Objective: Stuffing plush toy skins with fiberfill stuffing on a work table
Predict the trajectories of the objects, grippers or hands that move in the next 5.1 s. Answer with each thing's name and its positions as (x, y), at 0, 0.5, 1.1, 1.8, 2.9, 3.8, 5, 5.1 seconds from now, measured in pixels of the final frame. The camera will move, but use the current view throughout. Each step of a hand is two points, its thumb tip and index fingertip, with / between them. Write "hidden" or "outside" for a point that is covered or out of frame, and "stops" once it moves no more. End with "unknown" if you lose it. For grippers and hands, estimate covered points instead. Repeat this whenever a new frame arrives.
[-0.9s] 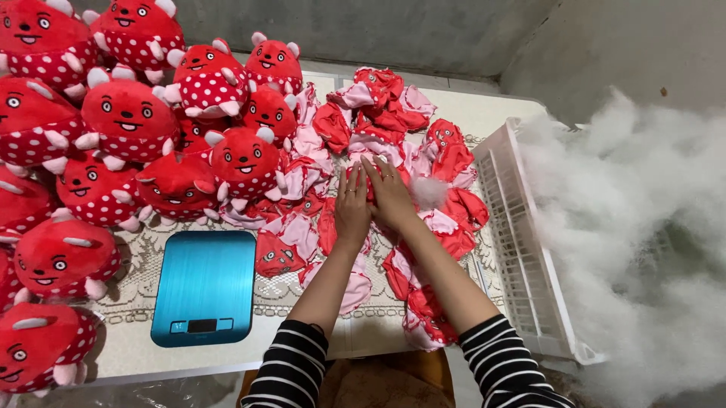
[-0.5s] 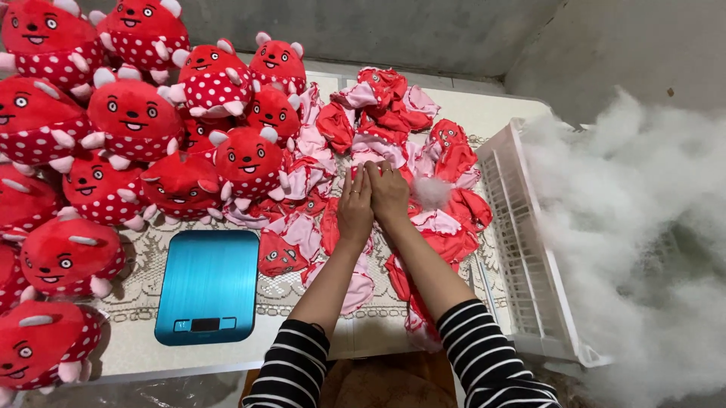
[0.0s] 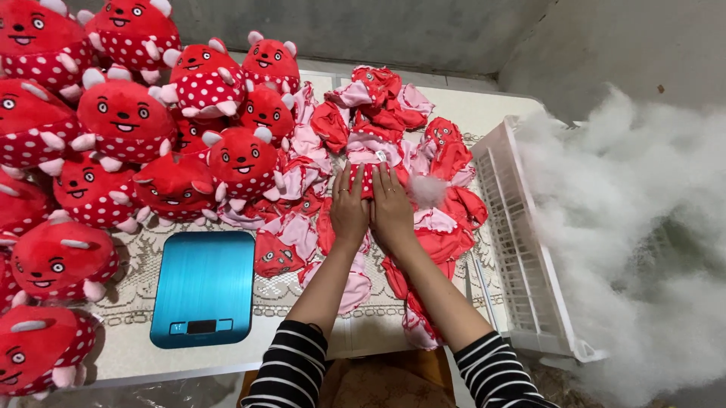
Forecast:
left hand: (358, 195)/(362, 165) (357, 194)/(364, 180) (366, 193)/(364, 172) (362, 198)/(369, 178) (411, 187)/(410, 184) (397, 188)/(386, 185) (368, 192)/(362, 167) (370, 193)/(362, 168)
right hand: (376, 199)/(373, 170) (373, 196)/(366, 177) (376, 190)/(372, 170) (374, 196)/(370, 171) (426, 185)/(424, 159) (391, 193)/(395, 164) (378, 184)/(374, 170) (381, 183)/(376, 157)

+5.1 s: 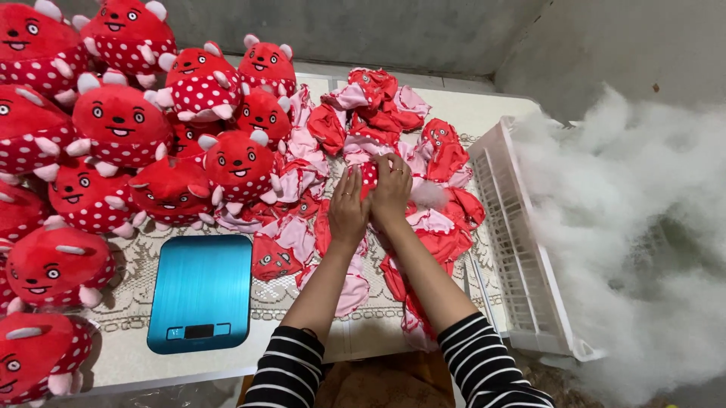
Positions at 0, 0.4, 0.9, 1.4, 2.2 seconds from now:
right hand: (379, 185)/(374, 158) (369, 215)/(364, 193) (369, 185)/(361, 151) (368, 203)/(367, 158) (367, 198)/(359, 154)

